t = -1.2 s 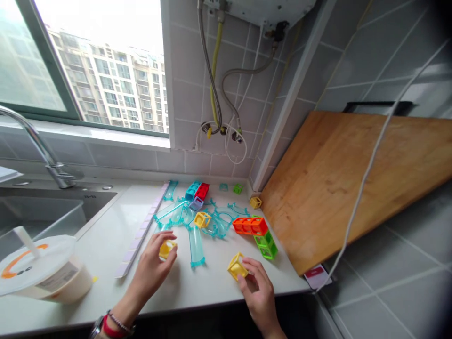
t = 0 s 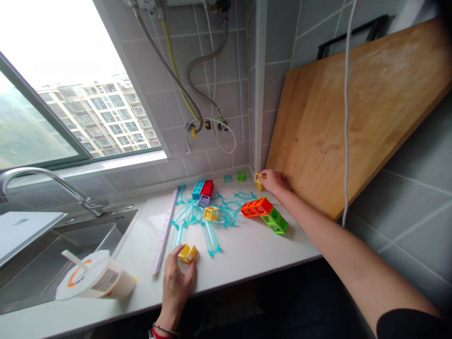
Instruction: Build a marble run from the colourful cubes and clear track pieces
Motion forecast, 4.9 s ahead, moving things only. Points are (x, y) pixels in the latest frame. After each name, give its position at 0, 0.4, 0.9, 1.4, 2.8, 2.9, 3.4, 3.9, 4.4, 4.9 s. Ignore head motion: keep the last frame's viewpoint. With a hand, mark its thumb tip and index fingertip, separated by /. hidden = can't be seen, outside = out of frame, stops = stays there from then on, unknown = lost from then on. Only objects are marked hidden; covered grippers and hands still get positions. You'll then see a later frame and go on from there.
yellow cube: (258, 178) (256, 189) (263, 190) (264, 194) stops
green cube: (280, 226) (280, 226) (280, 226) (280, 226) (284, 220) (284, 219) (287, 224) (273, 232) (273, 230) (233, 206)
green cube: (271, 217) (271, 217) (271, 217) (271, 217) (279, 212) (280, 212) (285, 212) (262, 225) (255, 236) (233, 268)
orange cube: (265, 205) (265, 205) (265, 205) (265, 205) (272, 202) (272, 202) (283, 199) (252, 221) (238, 233) (221, 273)
orange cube: (256, 208) (256, 208) (256, 208) (256, 208) (260, 204) (259, 204) (269, 200) (243, 233) (238, 254) (220, 291)
orange cube: (246, 210) (246, 210) (246, 210) (246, 210) (246, 207) (246, 207) (253, 199) (232, 244) (236, 274) hidden
left hand: (191, 259)/(184, 246) (191, 260)/(187, 246) (191, 260)/(187, 247) (195, 258)/(176, 241) (245, 220)/(243, 197) (246, 219)/(245, 196) (245, 217)/(246, 197) (263, 233)/(254, 202) (252, 228)/(245, 231) unknown
right hand: (260, 178)/(258, 176) (254, 185)/(254, 185) (264, 195)/(264, 195) (266, 196)/(265, 191) (276, 217)/(279, 213) (276, 217)/(279, 213) (287, 214)/(287, 212) (265, 236)/(261, 222) (275, 222)/(267, 220) (230, 205)/(230, 202)

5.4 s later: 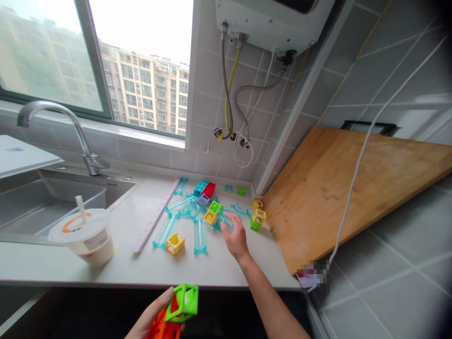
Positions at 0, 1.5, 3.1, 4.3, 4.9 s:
green cube: (184, 302) (177, 235) stops
orange cube: (170, 315) (169, 304) (259, 200) stops
orange cube: (162, 330) (160, 334) (199, 291) (242, 186) (244, 186)
orange cube: hidden outside (189, 306) (213, 252) (206, 259)
left hand: (178, 288)/(185, 301) (164, 287)/(173, 285) (197, 267)/(207, 273) (215, 225)/(215, 248) (200, 233)/(213, 240)
right hand: (223, 223)/(223, 216) (184, 268)/(188, 258) (255, 190)/(258, 187) (238, 187)/(244, 184) (206, 270)/(201, 254)

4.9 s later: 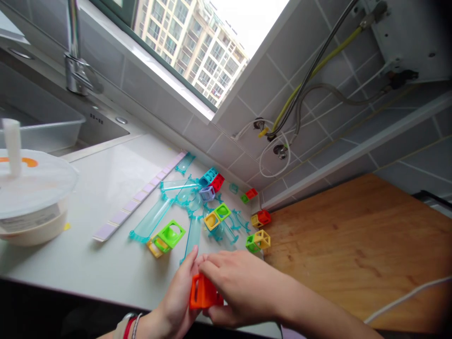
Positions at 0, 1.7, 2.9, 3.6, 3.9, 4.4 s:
orange cube: (204, 292) (199, 165) stops
lavender-blue cube: (208, 193) (208, 193) hidden (227, 282) (226, 288) (238, 163)
teal cube with clear track piece: (213, 172) (217, 173) hidden (259, 245) (265, 271) (269, 283)
teal cube: (209, 176) (216, 179) hidden (255, 265) (262, 297) (261, 307)
teal cube: (205, 181) (216, 185) hidden (252, 290) (263, 329) (252, 334)
red cube: (220, 179) (226, 182) hidden (243, 247) (243, 270) (246, 279)
red two-cube stack: (216, 186) (222, 188) hidden (240, 277) (247, 312) (254, 327)
right hand: (204, 316)/(200, 284) (213, 169)/(218, 175) unknown

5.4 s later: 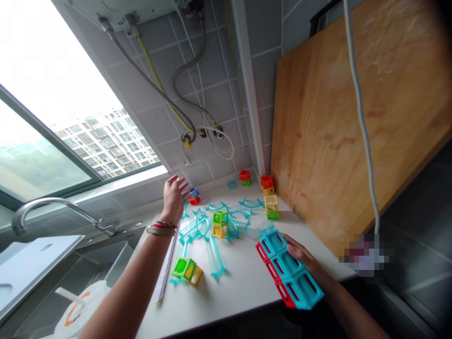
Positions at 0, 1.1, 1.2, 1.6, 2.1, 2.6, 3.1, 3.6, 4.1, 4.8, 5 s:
teal cube with clear track piece: (273, 242) (255, 246) (254, 247) (248, 251) (250, 253) (250, 256) stops
teal cube: (287, 265) (258, 272) (257, 272) (254, 276) (255, 280) (256, 282) stops
teal cube: (305, 290) (260, 294) (259, 293) (257, 294) (257, 296) (257, 299) (256, 301) (256, 302) (256, 303) (254, 301) (254, 298)
red cube: (262, 251) (236, 250) (235, 250) (230, 255) (233, 257) (235, 258) (235, 259) (235, 259) (235, 259) (234, 259) (235, 265)
red two-cube stack: (280, 285) (240, 281) (239, 280) (236, 281) (237, 284) (238, 285) (237, 286) (237, 285) (237, 284) (235, 282) (235, 286)
left hand: (180, 181)/(180, 177) (251, 270)/(238, 249) (250, 271)/(237, 251) (246, 274)/(234, 255) (247, 275)/(237, 254) (248, 278)/(237, 255) (248, 278)/(238, 256) (248, 281)/(237, 257) (248, 280)/(237, 256) (248, 278)/(237, 256) (249, 285)/(234, 261)
right hand: (286, 244)/(273, 235) (257, 239)/(254, 230) (263, 231)/(259, 231) (260, 239)/(258, 240) (250, 255)/(243, 243) (246, 252)/(252, 259) (245, 250)/(254, 260) (249, 255)/(237, 236) (246, 255)/(237, 236) (248, 252)/(241, 236) (249, 263)/(238, 241)

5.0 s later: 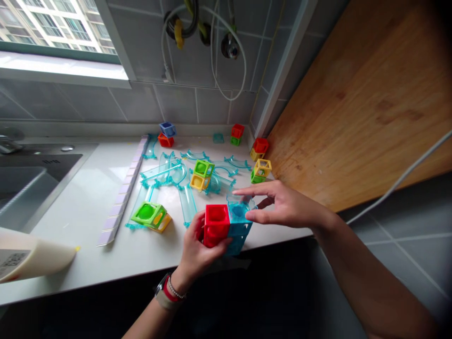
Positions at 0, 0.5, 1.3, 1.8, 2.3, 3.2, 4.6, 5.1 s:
teal cube with clear track piece: (240, 214) (244, 229) (234, 225) (237, 223) (242, 219) (266, 193) (275, 196) (275, 196)
teal cube: (237, 239) hidden hidden hidden (234, 236) (234, 219) (242, 214) (269, 206)
teal cube: (234, 250) hidden hidden hidden hidden hidden (237, 219) (230, 215)
red cube: (217, 218) (217, 237) (211, 230) (213, 229) (212, 227) (216, 223) (222, 215) (212, 213)
red two-cube stack: (213, 238) hidden hidden hidden hidden (211, 237) (215, 229) (209, 229)
left hand: (230, 238)/(215, 215) (228, 247)/(214, 223) (231, 240)/(217, 220) (230, 241)/(218, 220) (228, 238)/(217, 218) (229, 233)/(218, 214) (230, 234)/(221, 209) (228, 231)/(218, 212)
right hand: (248, 220)/(233, 196) (255, 258)/(235, 215) (244, 249)/(237, 216) (250, 245)/(232, 214) (257, 233)/(237, 197) (276, 194)/(280, 183) (240, 225)/(241, 205) (275, 212)/(273, 197)

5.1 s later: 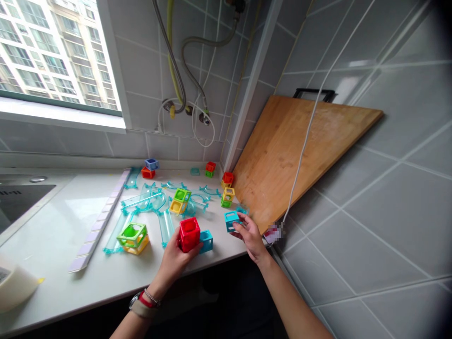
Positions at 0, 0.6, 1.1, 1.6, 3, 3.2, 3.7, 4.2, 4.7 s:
teal cube: (232, 221) (210, 169) (209, 159) (207, 162) stops
teal cube: (205, 241) (212, 244) (227, 257) (225, 243) (178, 174) stops
red cube: (189, 230) (194, 232) (196, 239) (178, 230) (185, 227) (184, 226) (211, 200) (243, 205) hidden
left hand: (201, 242)/(194, 230) (201, 246)/(196, 232) (198, 248)/(197, 239) (188, 236)/(186, 229) (183, 238)/(193, 232) (182, 235)/(193, 229) (194, 242)/(197, 243) (194, 242)/(196, 244) (192, 241)/(198, 238)
right hand: (234, 223)/(235, 215) (209, 166)/(212, 166) (208, 158)/(210, 156) (194, 193)/(192, 187) (160, 158)/(163, 149) (169, 185)/(171, 183) (212, 211)/(206, 200) (242, 211)/(241, 203) (206, 230)/(203, 216)

